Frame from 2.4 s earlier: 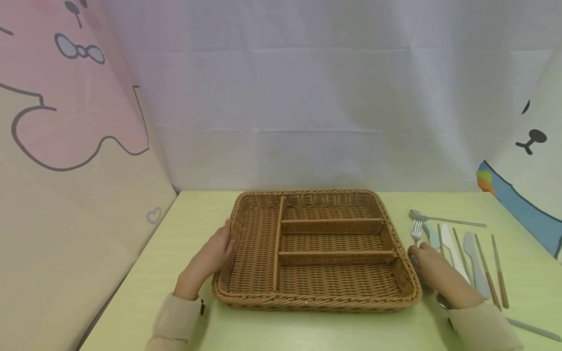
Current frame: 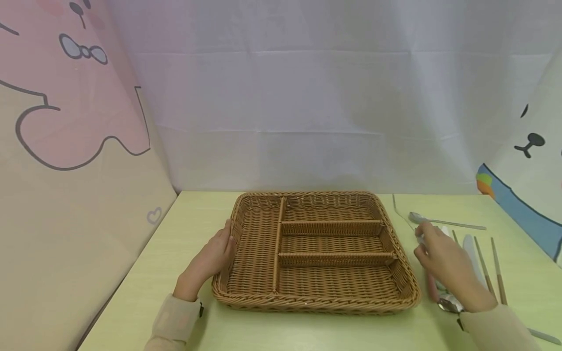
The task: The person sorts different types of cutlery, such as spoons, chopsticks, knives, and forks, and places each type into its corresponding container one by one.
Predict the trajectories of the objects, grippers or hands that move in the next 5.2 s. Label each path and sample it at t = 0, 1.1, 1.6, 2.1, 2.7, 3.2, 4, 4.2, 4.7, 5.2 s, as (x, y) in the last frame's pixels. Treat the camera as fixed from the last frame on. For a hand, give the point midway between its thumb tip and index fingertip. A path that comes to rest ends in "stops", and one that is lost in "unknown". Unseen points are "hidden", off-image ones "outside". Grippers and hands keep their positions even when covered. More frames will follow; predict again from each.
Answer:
fork with light blue handle: (413, 229) (352, 245) (341, 264) (343, 274) stops
right hand: (417, 241) (368, 253) (356, 264) (353, 273) (352, 278) (351, 280) (351, 280) (353, 278) (362, 269) (383, 253)

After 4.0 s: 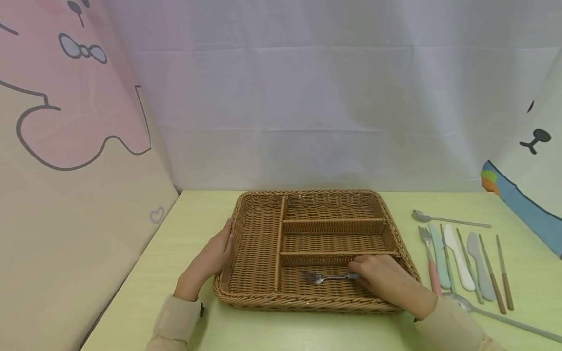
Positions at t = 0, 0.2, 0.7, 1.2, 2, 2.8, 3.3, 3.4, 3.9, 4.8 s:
fork with pink handle: (430, 259) (430, 259) (430, 259) (430, 259) (430, 259) (430, 257) (429, 257) (428, 257) (428, 256) (423, 241)
right hand: (354, 279) (355, 277) (365, 268) (385, 252) (415, 245) (425, 260) (426, 260) (426, 261) (425, 258) (421, 241)

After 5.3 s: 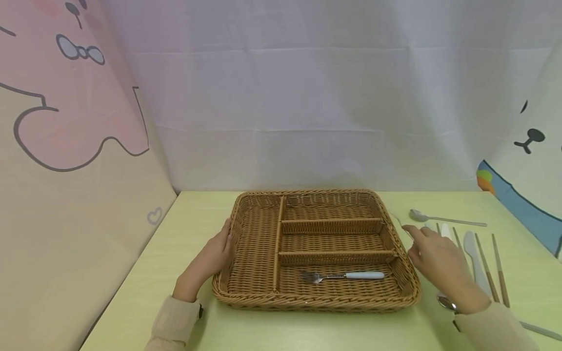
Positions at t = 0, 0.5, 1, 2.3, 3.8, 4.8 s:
fork with pink handle: (414, 238) (400, 239) (366, 239) (340, 267) (343, 284) hidden
right hand: (409, 238) (391, 238) (371, 249) (350, 270) (343, 285) unknown

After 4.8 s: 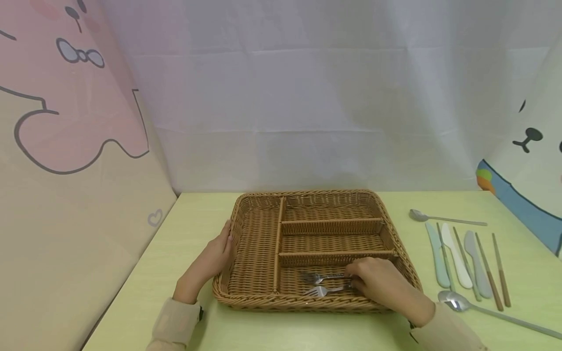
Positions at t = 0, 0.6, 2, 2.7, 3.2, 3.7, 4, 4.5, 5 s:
mint green knife: (437, 255) (437, 255) (437, 255) (435, 251) (436, 252) (435, 252) (433, 252) (434, 251) (429, 245)

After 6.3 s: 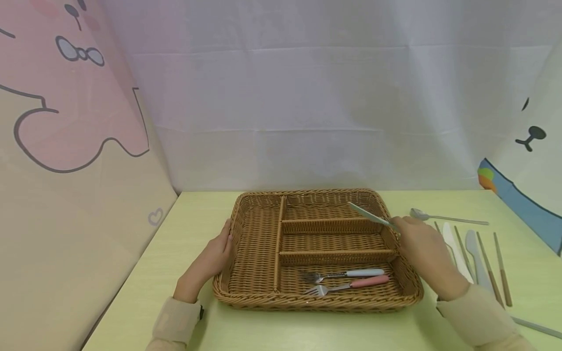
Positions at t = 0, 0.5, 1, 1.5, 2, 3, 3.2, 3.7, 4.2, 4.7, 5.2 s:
mint green knife: hidden (366, 231) (358, 242) (356, 247) (352, 249) (345, 247) stops
metal chopstick with green handle: (438, 230) (438, 230) (438, 230) (438, 230) (438, 230) (438, 230) (438, 230) (438, 230) (438, 230) (442, 247) (444, 249)

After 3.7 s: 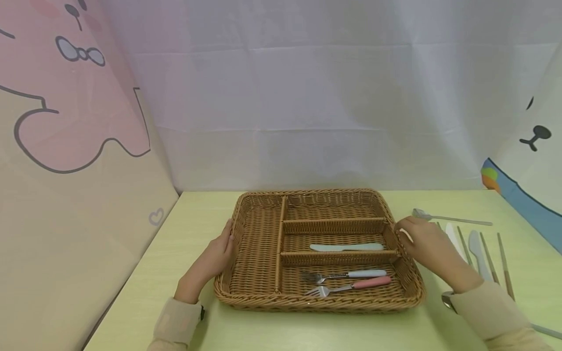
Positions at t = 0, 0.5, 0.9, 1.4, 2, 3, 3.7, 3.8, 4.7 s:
metal chopstick with green handle: (439, 226) (439, 226) (447, 248) (449, 250) (445, 250) (443, 249) (429, 228) (427, 224) (398, 206)
right hand: (397, 233) (426, 236) (447, 253) (450, 254) (450, 255) (444, 253) (432, 236) (431, 231) (402, 209)

